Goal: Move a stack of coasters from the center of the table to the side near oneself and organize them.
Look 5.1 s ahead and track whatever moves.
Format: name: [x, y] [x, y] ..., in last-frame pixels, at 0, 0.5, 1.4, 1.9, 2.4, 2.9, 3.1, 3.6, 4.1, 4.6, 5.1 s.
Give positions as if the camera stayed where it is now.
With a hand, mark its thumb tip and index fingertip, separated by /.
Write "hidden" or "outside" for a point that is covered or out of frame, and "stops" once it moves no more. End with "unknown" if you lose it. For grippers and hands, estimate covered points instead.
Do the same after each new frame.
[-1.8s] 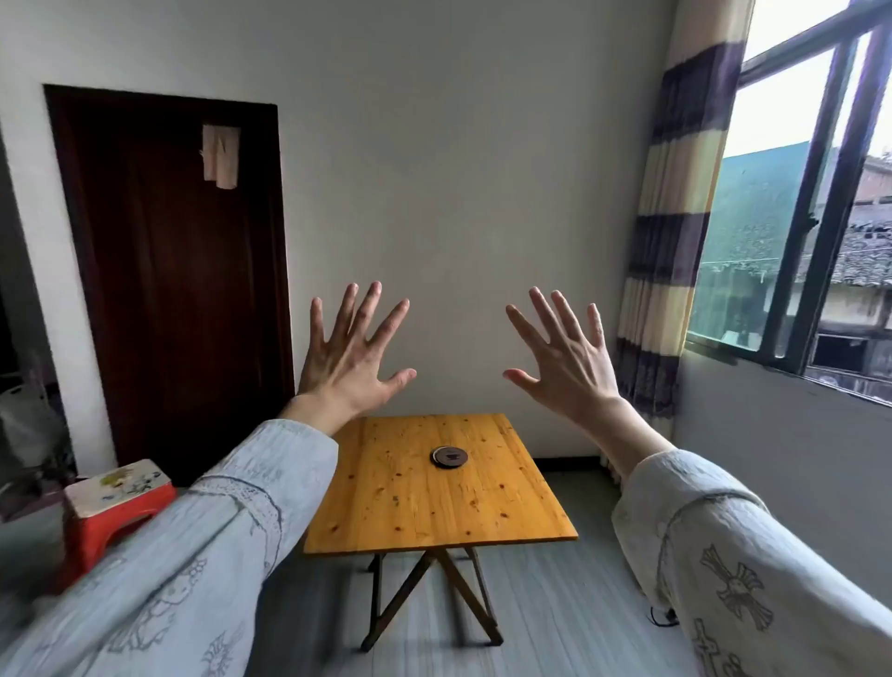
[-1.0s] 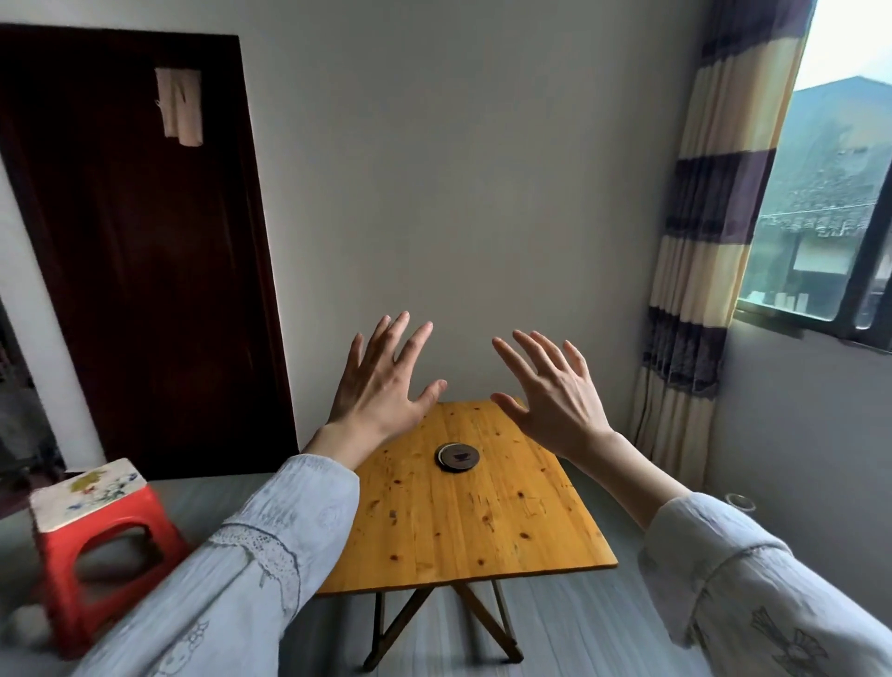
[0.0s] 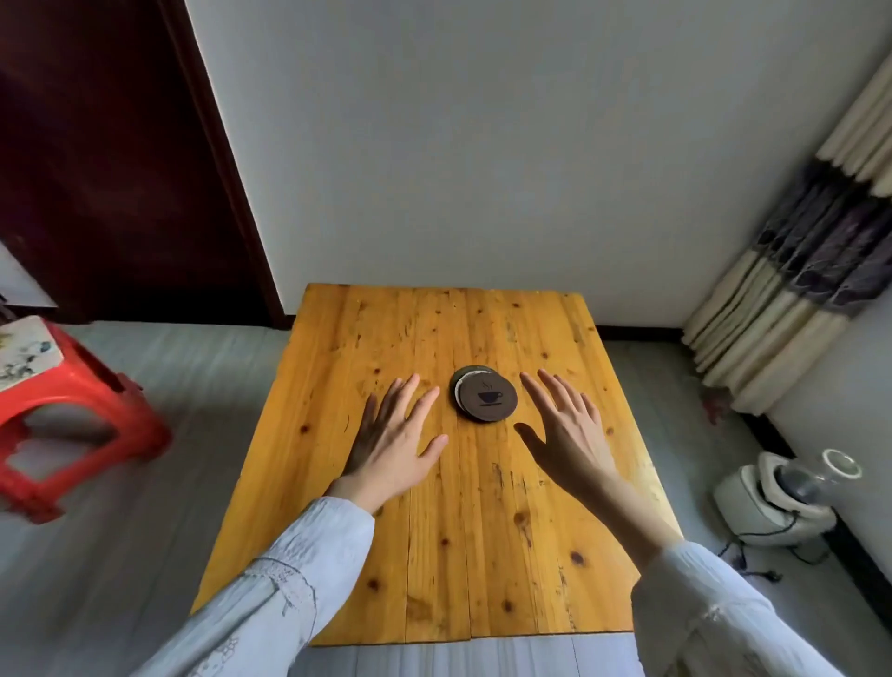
brown coaster with coffee cup print: [488, 396] [488, 396] [473, 445] [466, 503] [464, 506] [461, 533] [460, 544] [461, 568] [461, 582] stops
left hand: [443, 433]/[434, 381] [441, 477]/[431, 428] [434, 510]/[420, 451] [422, 511]/[424, 475] [418, 517]/[434, 481] [413, 542]/[435, 496] [411, 553]/[434, 506] [410, 580]/[434, 531] [409, 597]/[433, 544] [409, 602]/[433, 550] [479, 585]/[479, 545]
right hand: [515, 423]/[526, 368] [488, 428]/[488, 396] [481, 477]/[463, 448] [467, 553]/[457, 522] [488, 482]/[484, 472] [499, 520]/[499, 501] [501, 531]/[500, 515] [506, 558]/[501, 540] [503, 568]/[497, 553] [504, 571]/[498, 559] [595, 605]/[586, 596]

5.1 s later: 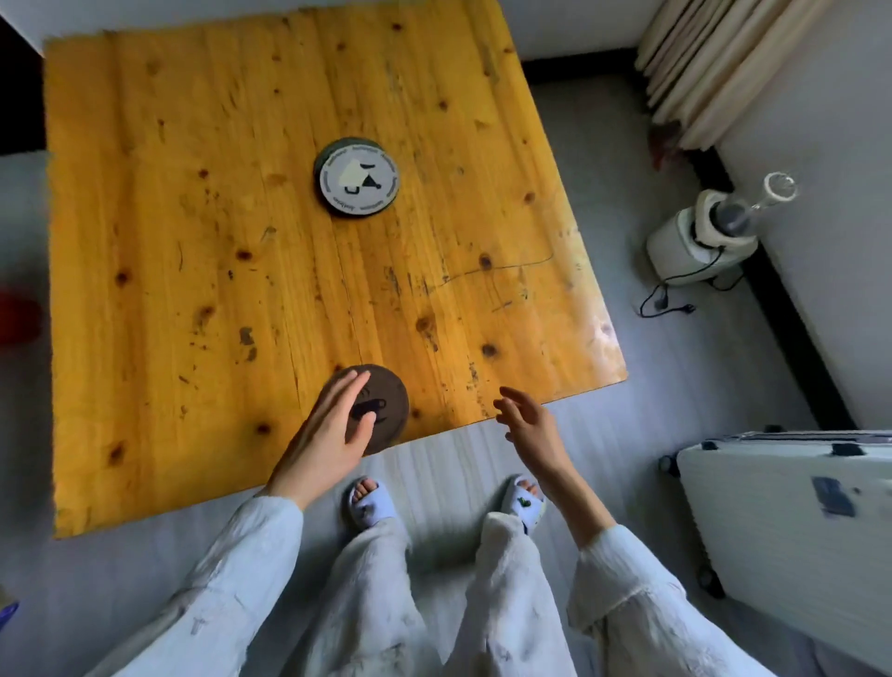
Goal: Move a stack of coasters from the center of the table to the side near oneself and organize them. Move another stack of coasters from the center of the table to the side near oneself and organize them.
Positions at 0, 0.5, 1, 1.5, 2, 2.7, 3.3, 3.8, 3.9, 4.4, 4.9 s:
white coaster with teapot print: [358, 180] [358, 180] [358, 180] [358, 180] [358, 180] [358, 180] [360, 183] [430, 169] [460, 165] [477, 169] [500, 153]
left hand: [369, 411]/[367, 368] [712, 379]/[694, 339] [738, 220]/[716, 192] [684, 123]/[657, 108] [609, 77]/[576, 80] [490, 192]/[433, 214] [494, 210]/[432, 230] [495, 212]/[430, 231] [495, 211]/[431, 232] [520, 172]/[489, 205] [519, 177]/[482, 210]
right hand: [503, 398]/[496, 389] [832, 354]/[802, 344] [838, 184]/[809, 184] [744, 69]/[720, 77] [621, 2]/[599, 16] [445, 126]/[415, 136] [398, 186]/[358, 190] [462, 169]/[435, 182] [494, 165]/[466, 180] [461, 170]/[437, 193] [489, 127]/[472, 135]

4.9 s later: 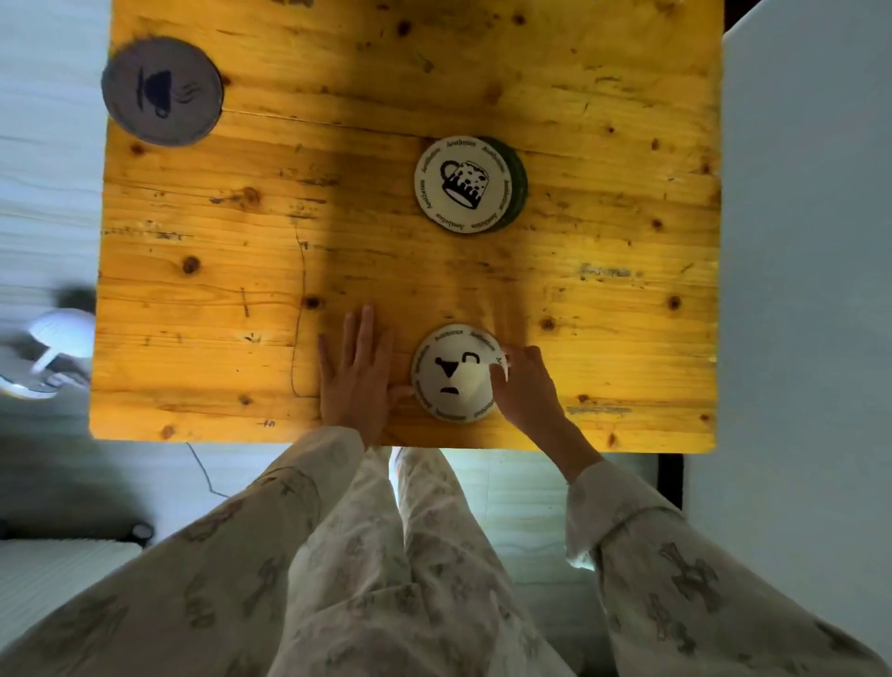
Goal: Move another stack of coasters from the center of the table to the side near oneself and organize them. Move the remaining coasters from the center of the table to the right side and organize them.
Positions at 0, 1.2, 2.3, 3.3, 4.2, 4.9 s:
white coaster with teapot print: [460, 373] [436, 393] [438, 397] stops
cream coaster with spotted mug print: [463, 184] [463, 184] [463, 184] [463, 179] [601, 249] [623, 247]
left hand: [418, 384]/[387, 321] [388, 398]/[408, 369] [380, 381]/[390, 358] [400, 300]/[382, 198] [582, 293]/[584, 235] [580, 242]/[600, 192]
right hand: [494, 365]/[500, 348] [484, 384]/[469, 365] [498, 375]/[488, 363] [458, 222]/[448, 187] [615, 293]/[612, 274] [676, 255]/[665, 244]

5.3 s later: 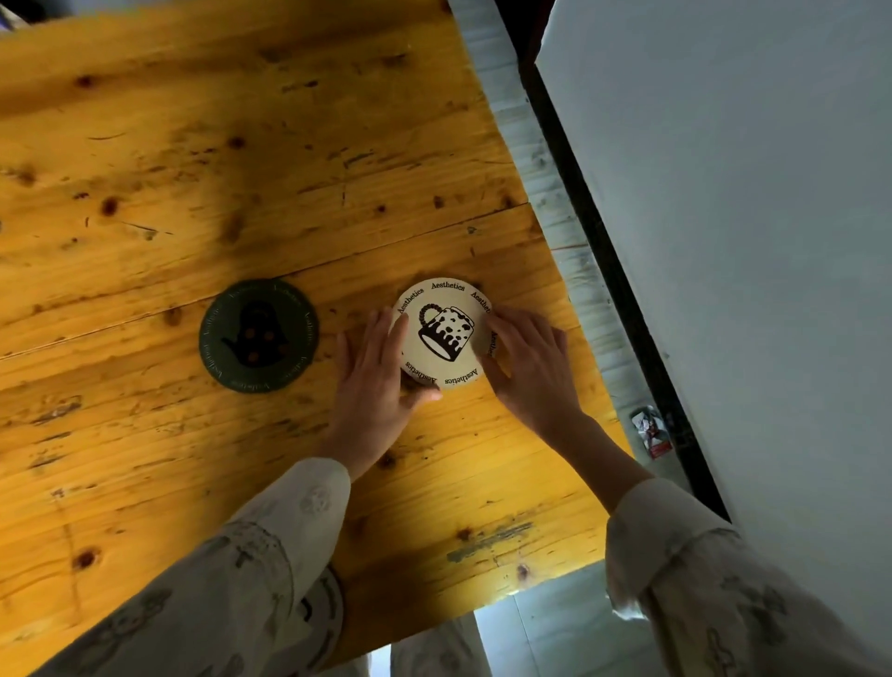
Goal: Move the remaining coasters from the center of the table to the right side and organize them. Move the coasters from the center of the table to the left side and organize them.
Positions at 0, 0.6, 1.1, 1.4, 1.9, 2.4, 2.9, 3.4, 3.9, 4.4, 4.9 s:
cream coaster with spotted mug print: [443, 332] [469, 254] [482, 223] stops
left hand: [443, 391]/[398, 309] [433, 285]/[436, 243] [453, 258]/[451, 219] [452, 257]/[453, 216] [451, 272]/[452, 217] [292, 496]/[288, 451] outside outside outside outside outside
right hand: [481, 357]/[488, 319] [507, 292]/[514, 271] [524, 255]/[526, 234] [525, 252]/[528, 231] [519, 271]/[532, 230] [422, 458]/[434, 415] [71, 648]/[110, 575] outside outside outside outside

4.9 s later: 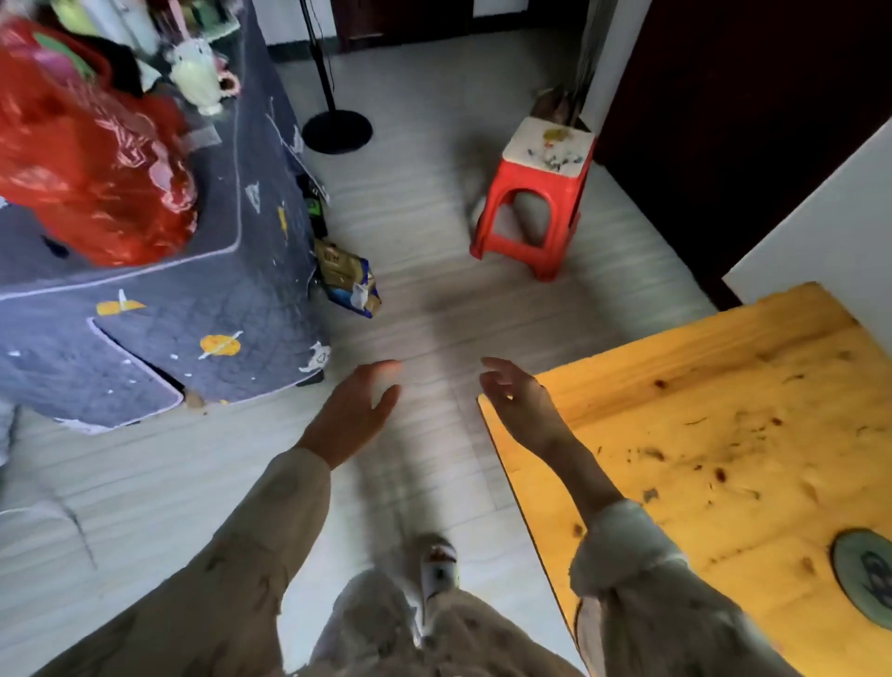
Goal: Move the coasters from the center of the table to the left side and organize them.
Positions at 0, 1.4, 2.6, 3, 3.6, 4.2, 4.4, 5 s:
green coaster with dotted teapot print: [871, 578] [871, 578] [831, 507] [716, 408] [691, 405] [695, 381] [695, 368] [687, 356]
left hand: [395, 385]/[397, 360] [705, 318]/[731, 322] [685, 382]/[760, 374] [691, 377]/[751, 382] [700, 378]/[736, 401] [677, 343]/[705, 347] [672, 332]/[701, 337] [660, 321]/[688, 329]
right hand: [485, 376]/[481, 358] [778, 394]/[793, 407] [798, 483]/[819, 495] [699, 404]/[690, 412] [703, 432]/[694, 441] [729, 411]/[715, 411] [733, 394]/[716, 396] [725, 380]/[722, 393]

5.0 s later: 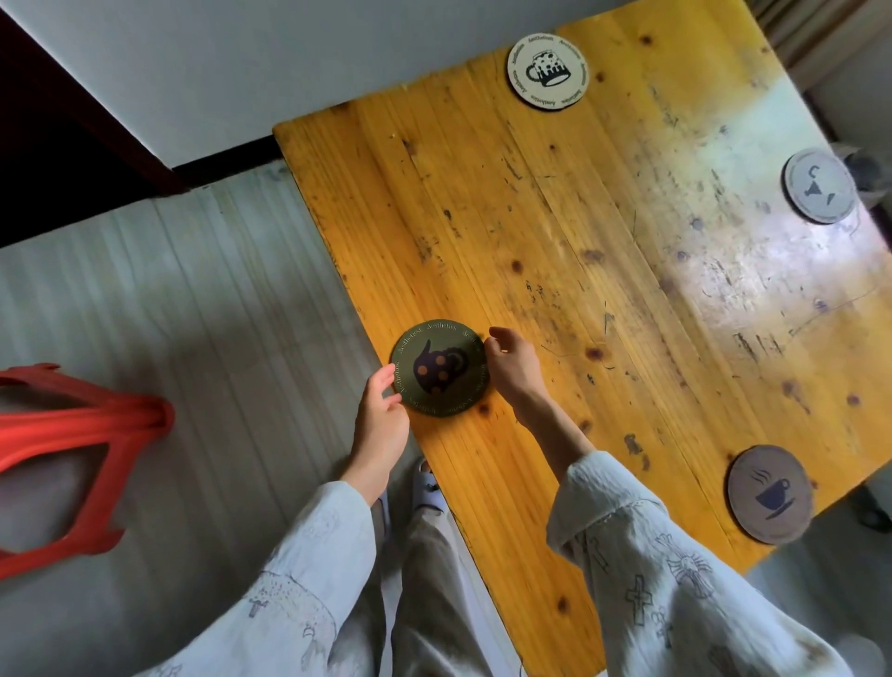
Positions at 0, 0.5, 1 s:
right hand: [490, 335]/[490, 327] [498, 349]/[488, 342] [492, 360]/[489, 347]

